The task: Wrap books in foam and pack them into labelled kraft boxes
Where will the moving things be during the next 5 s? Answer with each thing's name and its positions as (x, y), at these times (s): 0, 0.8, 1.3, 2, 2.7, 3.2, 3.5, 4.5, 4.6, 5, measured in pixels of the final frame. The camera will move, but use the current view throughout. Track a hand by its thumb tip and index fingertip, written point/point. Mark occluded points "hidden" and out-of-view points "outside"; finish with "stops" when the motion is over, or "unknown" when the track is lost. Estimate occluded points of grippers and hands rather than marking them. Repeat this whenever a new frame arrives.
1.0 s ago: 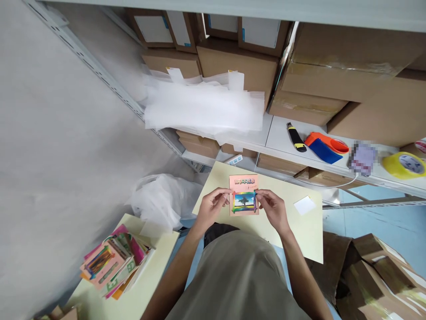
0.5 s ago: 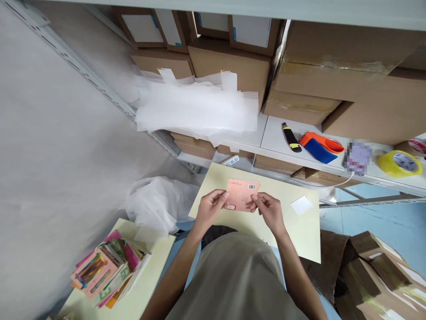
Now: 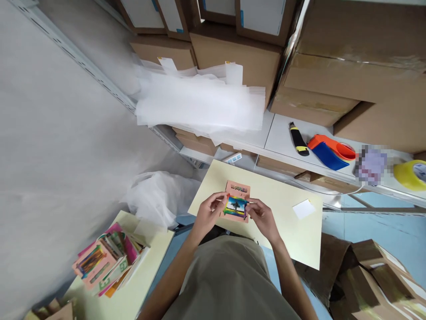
small pink book with a tree cover: (236, 202) (220, 184) (219, 179) stops
white foam sheet: hidden hidden hidden hidden hidden (184, 104) (186, 106) (192, 106) (203, 108) (219, 137)
left hand: (226, 198)/(227, 194) (210, 182)/(213, 178) (198, 161)/(203, 159) (195, 117)/(199, 119) (185, 103)/(191, 105) (195, 115)/(200, 111) (198, 120)/(201, 121) (189, 113)/(193, 114) (187, 112)/(191, 113) (182, 139)/(190, 138)
right hand: (246, 206)/(244, 201) (222, 186)/(220, 182) (211, 170)/(209, 170) (221, 120)/(225, 117) (205, 124)/(214, 113) (210, 110)/(210, 111) (219, 118)/(216, 118) (241, 142)/(240, 125) (244, 143)/(243, 121) (265, 171)/(263, 146)

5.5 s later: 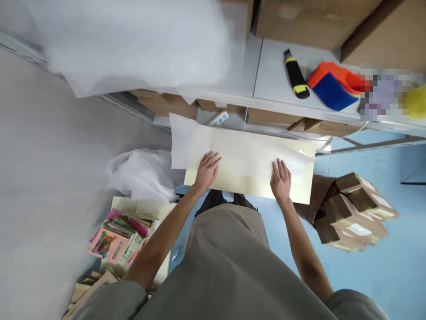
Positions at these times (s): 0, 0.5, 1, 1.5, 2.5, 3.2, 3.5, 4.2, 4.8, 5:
small pink book with a tree cover: (207, 146) (207, 146) (207, 146) (207, 146) (207, 146) (210, 147) (265, 165) (273, 173) stops
white foam sheet: (241, 155) (251, 168) (251, 169) (249, 170) (246, 168) (259, 169) stops
left hand: (217, 166)/(224, 161) (231, 177)/(234, 172) (232, 178)/(228, 166) (221, 178)/(225, 169) (198, 153)/(198, 147) (204, 153)/(200, 150) (258, 169)/(257, 166) (267, 179)/(267, 179) stops
right hand: (275, 174)/(271, 162) (281, 183)/(277, 173) (251, 184)/(257, 172) (239, 180)/(239, 170) (210, 169)/(209, 160) (224, 166)/(225, 160) (269, 169)/(267, 171) (282, 176)/(279, 176) (294, 183)/(294, 185) (293, 183)/(293, 186)

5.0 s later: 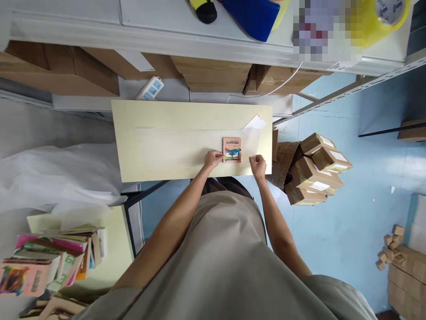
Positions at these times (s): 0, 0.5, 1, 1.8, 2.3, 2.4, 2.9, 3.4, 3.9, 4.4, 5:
small pink book with a tree cover: (232, 149) (231, 146) (232, 146) (230, 150) (227, 148) (226, 147) (225, 149) (215, 150) (214, 144) (216, 148) (203, 150)
white foam sheet: (200, 150) (191, 149) (190, 148) (186, 145) (177, 149) (174, 150) (174, 151) (177, 153) (181, 148) (192, 151) (184, 150)
left hand: (224, 157)/(224, 156) (223, 156)/(225, 157) (223, 158)/(224, 157) (222, 160)/(226, 155) (232, 160)/(229, 157) (230, 159)/(228, 157) (224, 162)/(225, 161) (216, 162)/(220, 169) (203, 162)/(208, 153) (203, 162)/(207, 154) (199, 160)/(201, 153)
right hand: (250, 157)/(251, 159) (228, 160)/(226, 157) (239, 147)/(238, 144) (237, 137)/(236, 134) (229, 135)/(227, 131) (228, 136)/(223, 135) (225, 140)/(223, 137) (217, 136)/(218, 134) (208, 153)/(202, 150) unknown

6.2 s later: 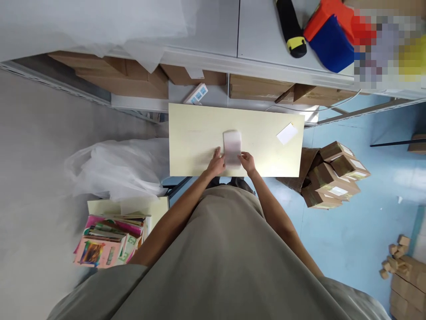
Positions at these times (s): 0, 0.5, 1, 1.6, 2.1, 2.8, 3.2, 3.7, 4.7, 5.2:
small pink book with a tree cover: (232, 149) (224, 149) (214, 147) (215, 150) (206, 152) (197, 154) (191, 144) (181, 127) hidden hidden
white foam sheet: (225, 149) (219, 149) (211, 149) (213, 151) (206, 152) (197, 154) (191, 144) (181, 127) (185, 126) (185, 126)
left hand: (224, 164)/(226, 155) (211, 158)/(215, 152) (201, 165)/(208, 161) (206, 171)/(209, 160) (202, 164)/(205, 158) (188, 162)/(190, 156) (184, 153)/(186, 147) (177, 140)/(179, 134) (172, 246)/(167, 238) (147, 312)/(143, 307)
right hand: (238, 155)/(239, 153) (225, 158)/(225, 154) (207, 159)/(209, 152) (223, 157)/(224, 154) (209, 157)/(210, 156) (203, 156)/(204, 152) (196, 149)/(198, 144) (187, 135)/(189, 129) (183, 227)/(183, 215) (167, 291)/(168, 278)

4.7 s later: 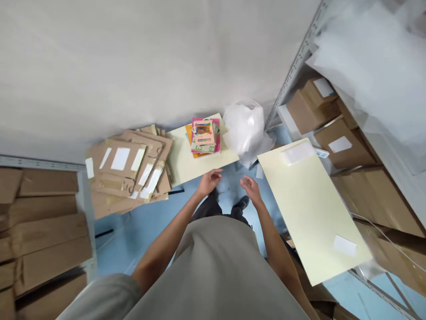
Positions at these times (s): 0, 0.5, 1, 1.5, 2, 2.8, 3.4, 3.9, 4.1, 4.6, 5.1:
kraft box with white labels: (120, 164) (120, 164) (120, 165) (96, 163) (120, 134) (279, 202) (311, 194) (315, 189) (319, 190) (331, 199) (327, 198)
left hand: (220, 178)/(223, 172) (151, 180)/(152, 175) (130, 185)/(121, 175) (88, 185)/(90, 174) (82, 174)/(87, 156) (263, 180)/(270, 153) (301, 172)/(296, 168) (305, 169)/(307, 165) (308, 171)/(311, 169) (315, 182)/(318, 179) (324, 187)/(322, 176)
right hand: (241, 181)/(242, 177) (178, 189)/(183, 185) (145, 194)/(155, 190) (138, 192)/(148, 188) (171, 182)/(180, 175) (304, 233)/(304, 229) (326, 218)/(323, 220) (321, 209)/(324, 213) (322, 212)/(327, 213) (354, 227)/(345, 218) (348, 226)/(341, 217)

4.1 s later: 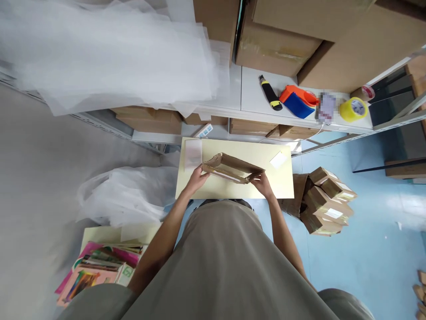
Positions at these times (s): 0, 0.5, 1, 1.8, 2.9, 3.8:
kraft box with white labels: (232, 169) (247, 162) (248, 162) (247, 164) (244, 169) (243, 173)
left hand: (211, 173)/(212, 165) (223, 171)/(224, 162) (230, 166)/(223, 158) (229, 170)/(225, 165) (226, 171)/(226, 166) (226, 175)/(224, 174)
right hand: (249, 179)/(253, 171) (267, 167)/(260, 161) (266, 166)/(259, 161) (263, 161)/(260, 160) (259, 167)/(256, 168) (254, 176)/(254, 174)

